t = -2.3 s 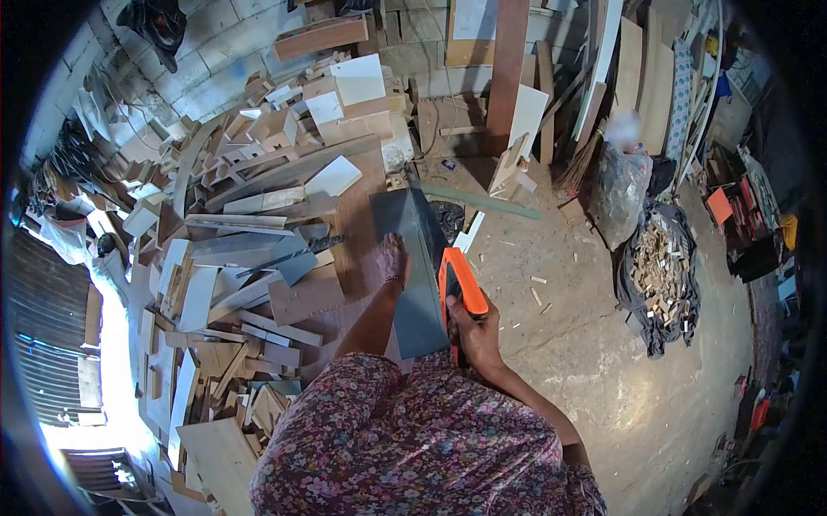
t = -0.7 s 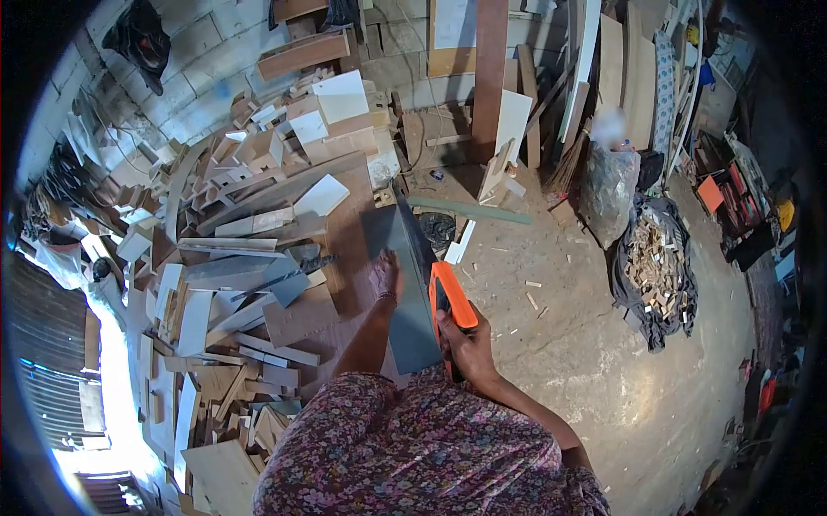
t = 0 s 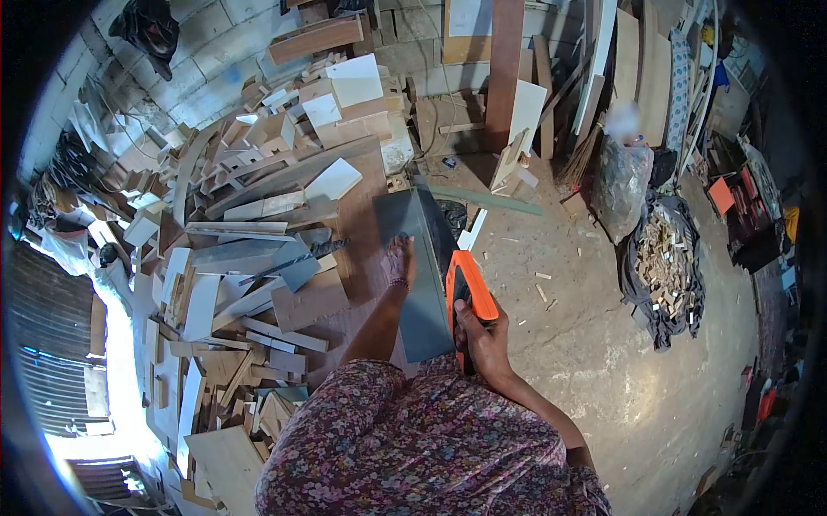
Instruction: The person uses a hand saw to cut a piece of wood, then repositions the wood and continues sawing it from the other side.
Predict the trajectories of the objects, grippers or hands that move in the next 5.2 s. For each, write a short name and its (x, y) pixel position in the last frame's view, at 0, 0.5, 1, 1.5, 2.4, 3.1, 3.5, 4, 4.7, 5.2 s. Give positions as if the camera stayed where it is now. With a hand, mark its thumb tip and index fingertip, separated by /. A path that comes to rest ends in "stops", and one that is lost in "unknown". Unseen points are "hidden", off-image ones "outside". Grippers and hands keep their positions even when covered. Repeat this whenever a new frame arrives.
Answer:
hand saw with orange handle: (456, 267) (453, 271) (454, 272) (458, 272) (448, 268) (432, 249) (436, 242) (438, 225) (445, 247) (458, 267)
left hand: (410, 239)/(403, 244) (407, 239)/(401, 241) (403, 240)/(403, 241) (407, 240)/(402, 242) (398, 238)/(403, 244) (396, 231)/(403, 239) (404, 207)/(396, 208) (398, 200)/(392, 185) (398, 205)/(387, 196) (398, 206)/(384, 195)
right hand: (460, 304)/(463, 308) (455, 309)/(457, 309) (458, 306)/(463, 316) (459, 311)/(463, 311) (448, 308)/(451, 308) (425, 285)/(437, 279) (430, 282)/(444, 274) (440, 261)/(447, 265) (449, 283)/(459, 277) (460, 309)/(471, 309)

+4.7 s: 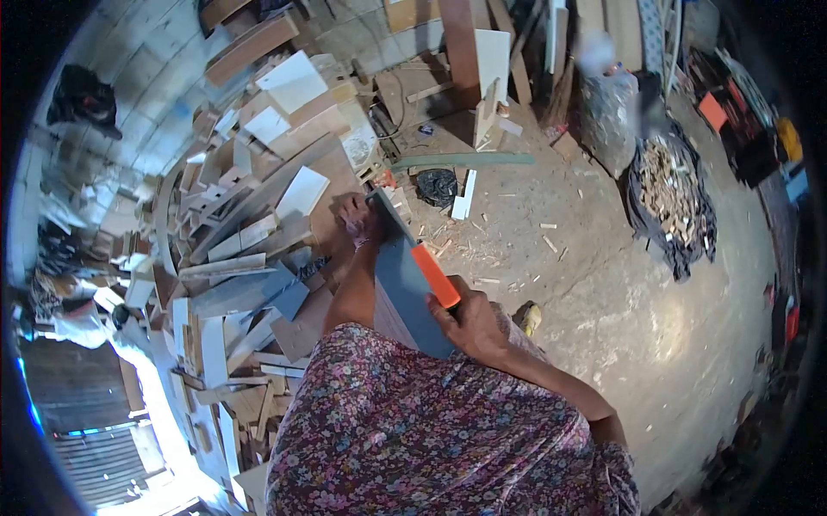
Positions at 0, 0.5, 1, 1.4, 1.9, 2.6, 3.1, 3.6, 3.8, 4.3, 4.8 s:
hand saw with orange handle: (421, 255) (439, 280) (414, 249) (415, 243) (415, 271) (410, 268) (404, 265) (395, 260) stops
right hand: (434, 296)/(445, 283) (449, 328)/(463, 322) (422, 286)/(430, 279) (430, 269)/(435, 267) (432, 306)/(438, 301) (422, 297)/(426, 297) (419, 290)/(430, 304) (404, 285)/(416, 294) (402, 288)/(413, 299) (402, 285)/(408, 288) (403, 282)/(412, 291)

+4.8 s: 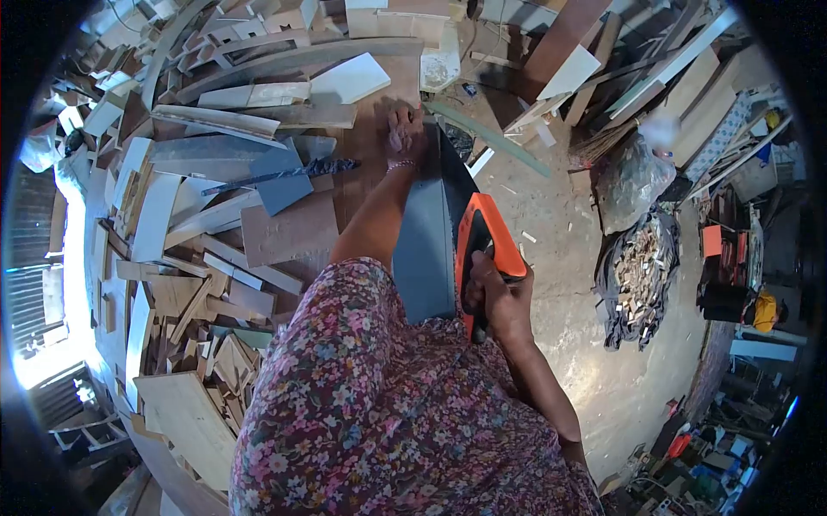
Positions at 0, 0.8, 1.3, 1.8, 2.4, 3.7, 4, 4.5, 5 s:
hand saw with orange handle: (476, 217) (466, 178) (470, 189) (468, 179) (469, 175) (471, 203) (463, 196) (468, 205) (462, 175)
blue-gray wooden board: (425, 223) (424, 217) (424, 217) (422, 216) (422, 214) (420, 218) (419, 217) (419, 220) (405, 238)
right hand: (475, 249)/(479, 263) (470, 198)/(473, 216) (469, 218)/(472, 232) (464, 205)/(466, 214) (463, 203)/(466, 209) (466, 235)/(470, 243) (456, 232)/(462, 239) (459, 246)/(463, 251) (443, 214)/(454, 203)

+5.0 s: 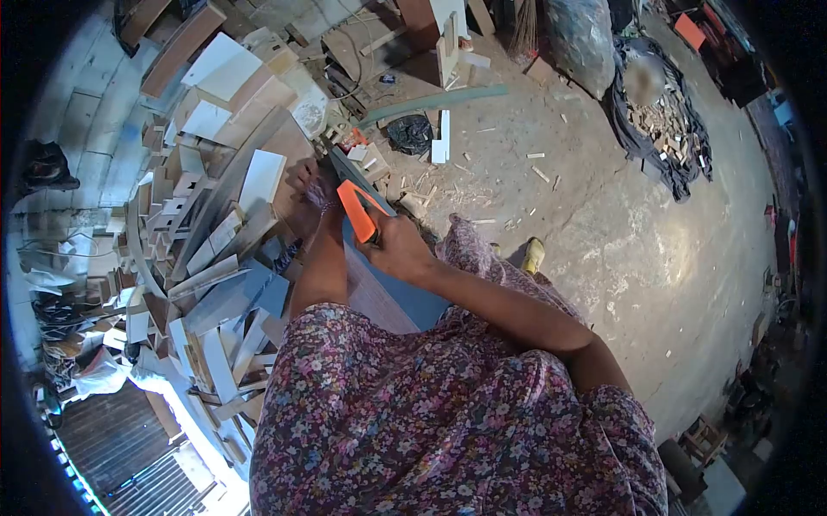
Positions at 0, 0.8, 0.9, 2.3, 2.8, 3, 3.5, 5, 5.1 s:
hand saw with orange handle: (351, 197) (351, 191) (348, 191) (352, 182) stops
blue-gray wooden board: (389, 259) (387, 256) (386, 254) (388, 240) stops
left hand: (339, 172)/(327, 159) (327, 162)/(315, 162) (327, 163)/(314, 162) (327, 165)/(311, 158) (323, 161)/(310, 159) (323, 162)/(312, 158) (324, 165)/(312, 161) (336, 178)/(317, 168) (344, 183)/(321, 171)
right hand: (362, 240)/(366, 223) (363, 233)/(376, 216) (359, 227)/(371, 213) (362, 214)/(373, 212) (366, 207)/(378, 205) (363, 210)/(376, 207) (364, 212)/(374, 211) (367, 208)/(378, 205) (365, 207)/(377, 205)

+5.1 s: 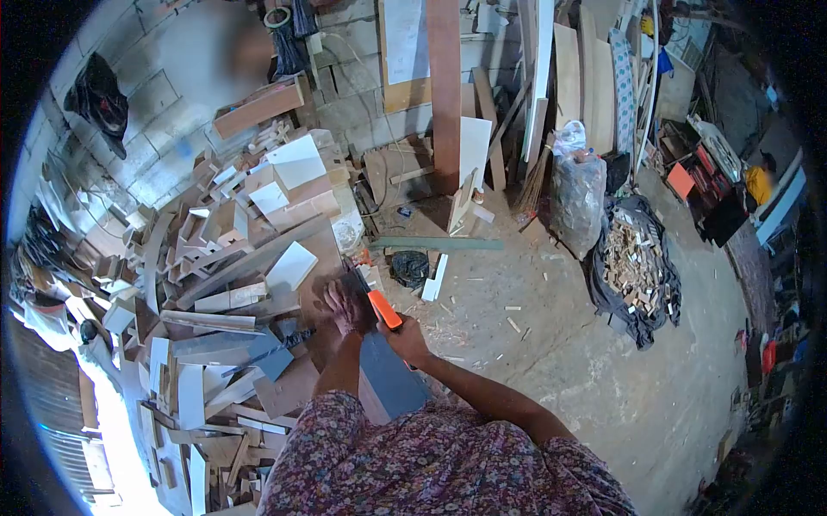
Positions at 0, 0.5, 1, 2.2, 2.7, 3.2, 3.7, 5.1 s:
hand saw with orange handle: (375, 298) (379, 306) (383, 323) (385, 327) (387, 325) (382, 321) (387, 323) (393, 362)
blue-gray wooden board: (381, 348) (380, 355) (386, 374) (382, 370) (379, 363) (381, 362) (388, 365) (387, 367)
left hand: (356, 297)/(342, 281) (376, 329)/(361, 315) (384, 347)/(371, 331) (370, 326)/(357, 311) (366, 313)/(355, 301) (362, 302)/(352, 284) (363, 305)/(353, 290) (357, 302)/(349, 292)
right hand: (379, 322)/(386, 323) (373, 326)/(380, 330) (377, 342)/(384, 349) (382, 351)/(387, 347) (385, 349)/(392, 349) (383, 348)/(389, 346) (389, 333)/(395, 341) (402, 394)/(407, 396)

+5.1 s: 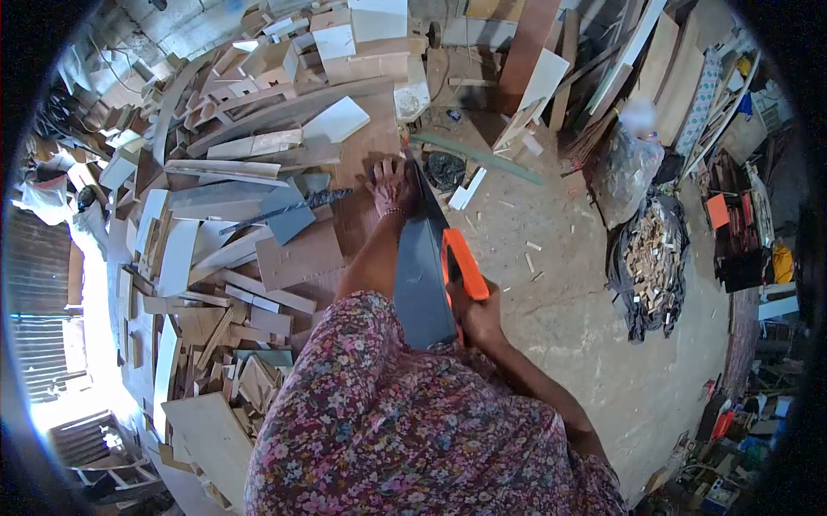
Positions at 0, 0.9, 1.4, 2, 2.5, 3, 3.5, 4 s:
hand saw with orange handle: (448, 246) (442, 208) (451, 222) (459, 236) (463, 229) (437, 202) (445, 226) (441, 214)
right hand: (449, 289)/(453, 293) (441, 242)/(446, 248) (453, 261)/(456, 267) (464, 279)/(469, 278) (465, 264)/(467, 265) (438, 231)/(441, 237) (450, 261)/(454, 261) (444, 252)/(447, 251)

